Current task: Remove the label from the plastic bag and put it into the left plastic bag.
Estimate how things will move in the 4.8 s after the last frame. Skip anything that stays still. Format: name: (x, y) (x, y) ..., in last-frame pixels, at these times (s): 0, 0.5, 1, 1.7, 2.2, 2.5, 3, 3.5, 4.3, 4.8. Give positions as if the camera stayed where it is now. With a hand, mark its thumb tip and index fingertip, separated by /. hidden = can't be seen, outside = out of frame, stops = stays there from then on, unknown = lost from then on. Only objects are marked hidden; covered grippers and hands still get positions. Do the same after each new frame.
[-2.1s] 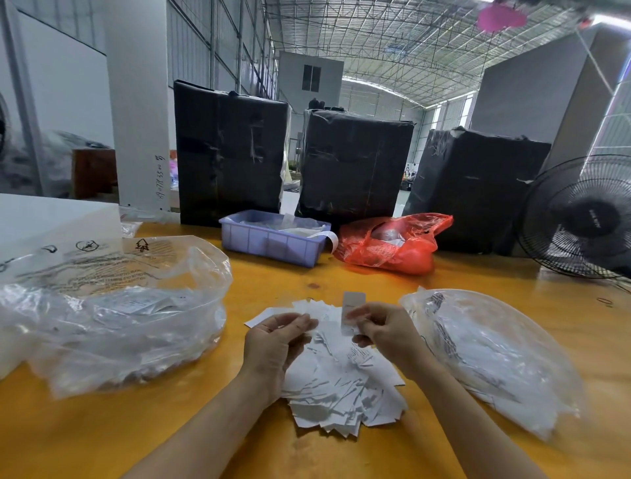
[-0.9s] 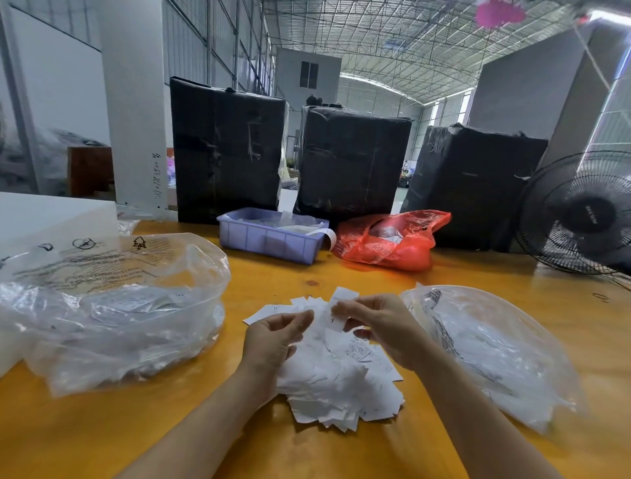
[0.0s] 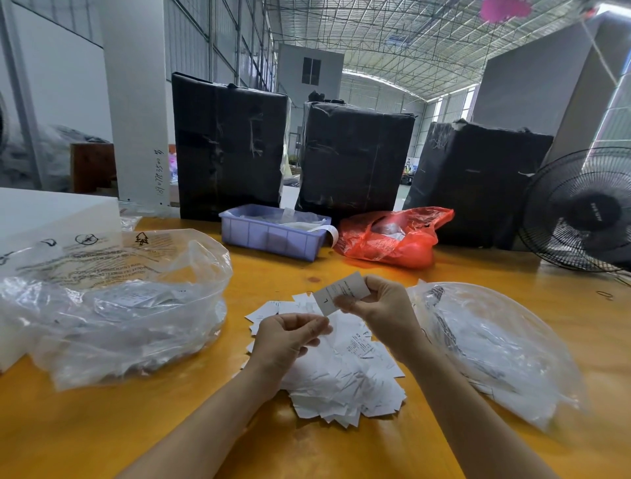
small white printed label: (341, 293) (339, 297) (344, 296) (346, 295) (342, 302) (340, 310) (341, 328) (349, 308) (337, 320) (342, 338)
right hand: (333, 300)/(338, 288) (331, 304)/(335, 294) (335, 301)/(343, 298) (338, 302)/(346, 298) (335, 308)/(342, 303) (335, 320)/(341, 312) (327, 333)/(333, 323) (341, 307)/(347, 305) (336, 326)/(344, 320) (335, 351)/(337, 328)

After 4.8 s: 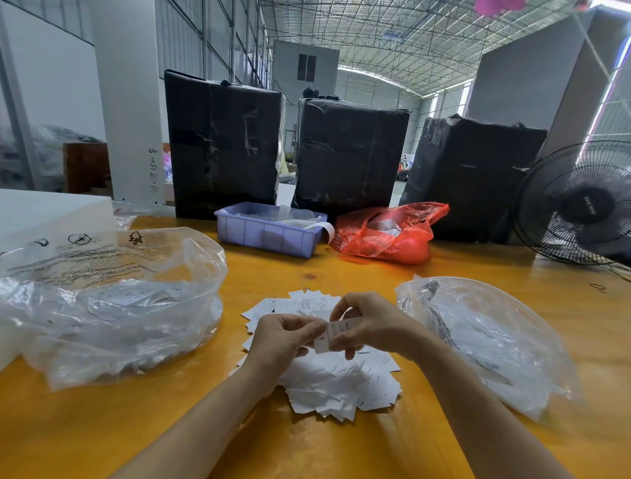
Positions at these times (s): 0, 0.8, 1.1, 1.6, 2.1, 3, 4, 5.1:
small white printed label: (337, 334) (314, 327) (302, 331) (316, 317) (322, 319) hidden hidden hidden
left hand: (325, 323)/(325, 324) (311, 299)/(317, 309) (305, 291)/(313, 293) (303, 285)/(320, 310) (314, 317)/(311, 326) (119, 264)/(120, 262) (325, 336)/(332, 331) (332, 316)/(335, 323)
right hand: (330, 347)/(333, 323) (325, 302)/(321, 293) (300, 321)/(297, 325) (324, 305)/(327, 305) (331, 301)/(329, 304) (369, 257)/(367, 255) (458, 294)/(465, 295) (343, 308)/(341, 318)

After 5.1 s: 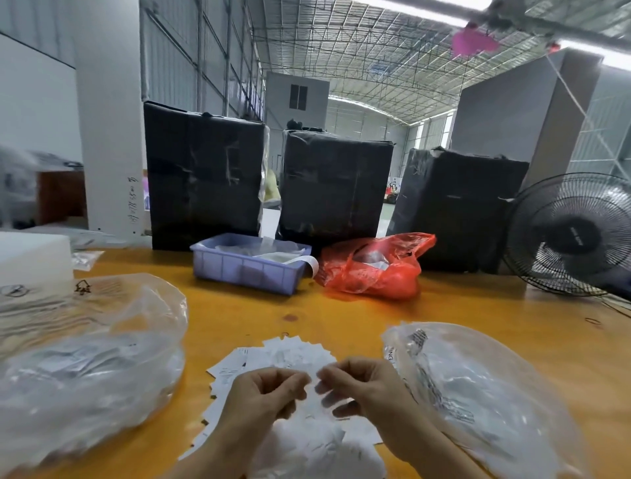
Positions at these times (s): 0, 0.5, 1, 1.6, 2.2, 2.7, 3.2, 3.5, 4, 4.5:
small white printed label: hidden hidden hidden (340, 358) (328, 361) (329, 360) (326, 364) (323, 373) (319, 388) (329, 366)
left hand: (306, 379)/(310, 388) (328, 406)/(319, 386) (292, 383)/(283, 371) (300, 372)/(303, 379) (308, 375)/(316, 380) (309, 377)/(319, 382) (309, 376)/(318, 383) (307, 380)/(314, 384) (309, 385)/(315, 386) (306, 379)/(313, 383)
right hand: (318, 370)/(316, 383) (315, 362)/(316, 387) (324, 406)/(317, 366) (333, 360)/(336, 359) (316, 371)/(322, 361) (316, 368)/(320, 362) (312, 370)/(317, 365) (307, 377)/(316, 374) (305, 407)/(315, 384) (317, 369)/(328, 376)

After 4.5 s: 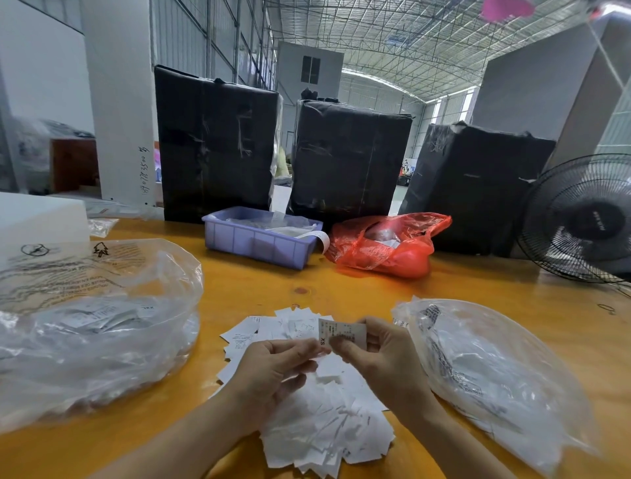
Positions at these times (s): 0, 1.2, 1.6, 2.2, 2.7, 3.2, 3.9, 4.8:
small white printed label: (342, 335) (332, 361) (343, 332) (341, 333) (335, 345) (335, 359) (326, 350) (324, 346)
left hand: (320, 346)/(325, 350) (323, 350)/(328, 354) (317, 356)/(323, 352) (322, 353)/(330, 355) (320, 351)/(328, 354) (326, 354)/(331, 353) (321, 339)/(315, 343) (314, 333)/(319, 340)
right hand: (331, 337)/(341, 344) (316, 373)/(328, 356) (335, 334)/(343, 337) (335, 333)/(342, 337) (329, 350)/(340, 352) (318, 358)/(314, 324) (317, 358)/(319, 316) (325, 346)/(326, 318)

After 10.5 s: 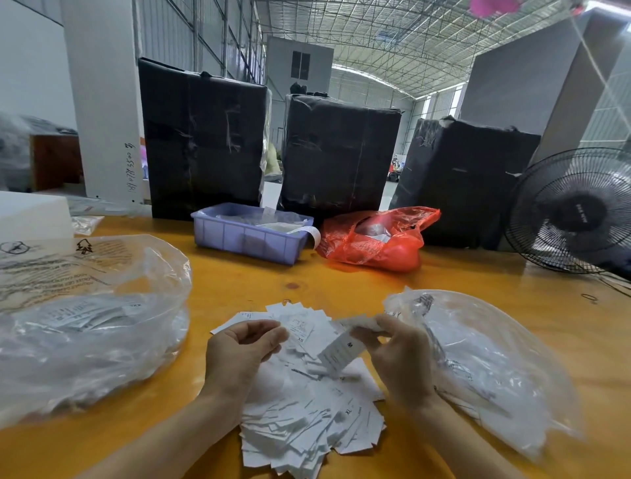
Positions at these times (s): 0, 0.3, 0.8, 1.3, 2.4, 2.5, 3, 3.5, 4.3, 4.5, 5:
small white printed label: (357, 325) (326, 348) (336, 327) (330, 327) (316, 341) (324, 337) (327, 364) (340, 314) (333, 318) (336, 316) (333, 320)
left hand: (286, 331)/(280, 324) (282, 329)/(280, 327) (299, 339)/(287, 326) (299, 319)/(298, 315) (299, 345)/(281, 327) (306, 347)/(284, 327) (316, 342)/(326, 344) (314, 345)/(317, 344) (317, 347)/(323, 348) (317, 345)/(324, 345) (315, 341)/(326, 343)
right hand: (352, 330)/(359, 331) (325, 343)/(332, 368) (340, 335)/(333, 332) (327, 334)/(319, 331) (314, 347)/(305, 338) (322, 338)/(315, 340) (327, 362)/(335, 367) (335, 316)/(335, 314) (328, 319)/(333, 324) (332, 315)/(337, 321) (327, 319)/(333, 325)

